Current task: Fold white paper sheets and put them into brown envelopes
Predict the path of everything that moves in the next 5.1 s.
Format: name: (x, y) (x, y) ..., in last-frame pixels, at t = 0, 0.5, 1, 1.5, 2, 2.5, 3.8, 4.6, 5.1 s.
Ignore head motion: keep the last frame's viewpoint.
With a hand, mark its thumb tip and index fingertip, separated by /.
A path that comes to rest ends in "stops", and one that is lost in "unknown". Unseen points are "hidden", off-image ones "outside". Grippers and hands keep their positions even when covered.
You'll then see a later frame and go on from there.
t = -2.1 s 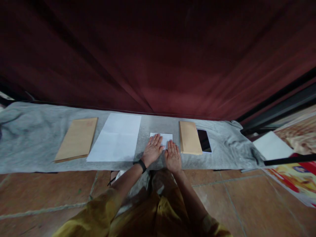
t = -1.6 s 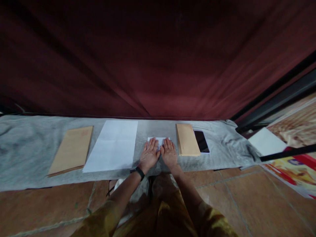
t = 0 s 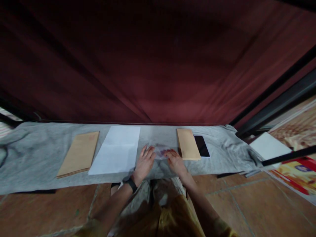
left hand: (152, 158)/(156, 156) (158, 163)/(162, 155) (162, 162)/(160, 151) (163, 172)/(164, 160) (162, 171)/(163, 161) (156, 159)/(156, 150) (158, 161)/(156, 150) (156, 162)/(153, 151) (161, 170)/(164, 161)
right hand: (169, 158)/(163, 156) (169, 167)/(162, 161) (169, 166)/(163, 163) (169, 167)/(164, 164) (163, 159)/(160, 152) (159, 159)/(159, 151) (166, 164)/(171, 155) (163, 168)/(167, 158) (163, 169)/(167, 158)

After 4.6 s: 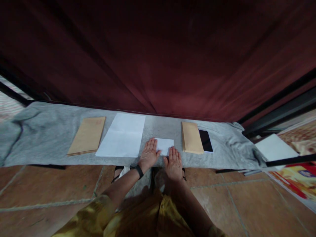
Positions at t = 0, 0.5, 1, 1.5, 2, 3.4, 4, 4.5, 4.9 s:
left hand: (160, 151)/(157, 140) (164, 159)/(167, 151) (160, 166)/(160, 152) (156, 162)/(156, 151) (165, 156)/(166, 146) (156, 146)/(157, 139) (154, 137)/(156, 138) (150, 158)/(157, 155) (149, 156)/(159, 150)
right hand: (165, 158)/(170, 149) (166, 159)/(170, 149) (166, 159)/(172, 149) (169, 161)/(174, 151) (170, 160)/(173, 151) (166, 149)/(170, 141) (174, 140)/(170, 139) (172, 160)/(167, 158) (166, 155)/(163, 148)

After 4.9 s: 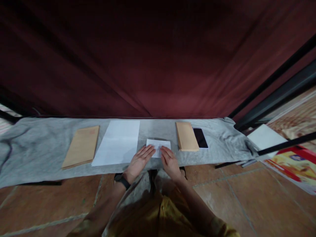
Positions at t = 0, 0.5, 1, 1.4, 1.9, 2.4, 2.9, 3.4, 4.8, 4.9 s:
left hand: (146, 159)/(155, 153) (151, 159)/(155, 151) (155, 157)/(156, 148) (154, 157)/(156, 148) (154, 157)/(155, 147) (158, 158)/(154, 147) (158, 158)/(158, 148) (159, 151)/(159, 143) (161, 157)/(163, 148) (160, 156)/(161, 146)
right hand: (163, 157)/(159, 150) (159, 154)/(158, 148) (158, 153)/(158, 145) (157, 153)/(158, 145) (166, 155)/(166, 147) (164, 153)/(166, 145) (168, 147)/(168, 144) (168, 140)/(166, 141) (156, 145)/(156, 140) (156, 146)/(157, 140)

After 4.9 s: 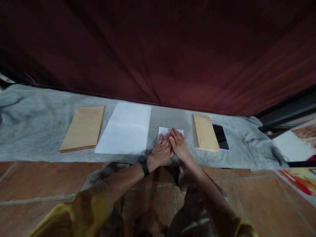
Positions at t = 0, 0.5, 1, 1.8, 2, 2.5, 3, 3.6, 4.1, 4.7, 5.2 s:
left hand: (174, 151)/(175, 140) (172, 151)/(167, 137) (170, 145)/(167, 134) (168, 138)/(167, 129) stops
right hand: (170, 139)/(170, 131) (172, 140)/(176, 131) stops

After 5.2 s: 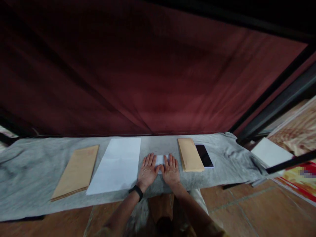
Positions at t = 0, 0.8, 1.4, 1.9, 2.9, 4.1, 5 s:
left hand: (158, 167)/(156, 157) (157, 168)/(153, 157) (160, 176)/(156, 165) (159, 176)/(154, 166) (164, 170)/(164, 161) (162, 170)/(159, 160) (161, 171)/(158, 160)
right hand: (162, 166)/(165, 157) (168, 166)/(172, 157) (165, 170)/(167, 160) (167, 170)/(170, 160) (166, 169)/(167, 160) (166, 169)/(169, 160) (170, 156)/(167, 155)

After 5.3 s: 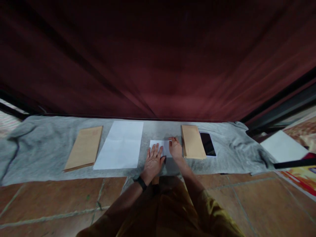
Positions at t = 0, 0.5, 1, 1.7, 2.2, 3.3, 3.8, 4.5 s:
left hand: (163, 157)/(162, 148) (164, 164)/(164, 153) (161, 172)/(159, 154) (157, 162)/(158, 151) (156, 145)/(158, 139) (158, 147)/(160, 146) (158, 145)/(161, 140) (164, 166)/(166, 154)
right hand: (171, 142)/(169, 140) (165, 155)/(165, 147) (168, 158)/(170, 148) (165, 155)/(167, 146) (172, 144)/(169, 140) (171, 147)/(171, 139) (175, 147)/(173, 143) (161, 155)/(159, 147)

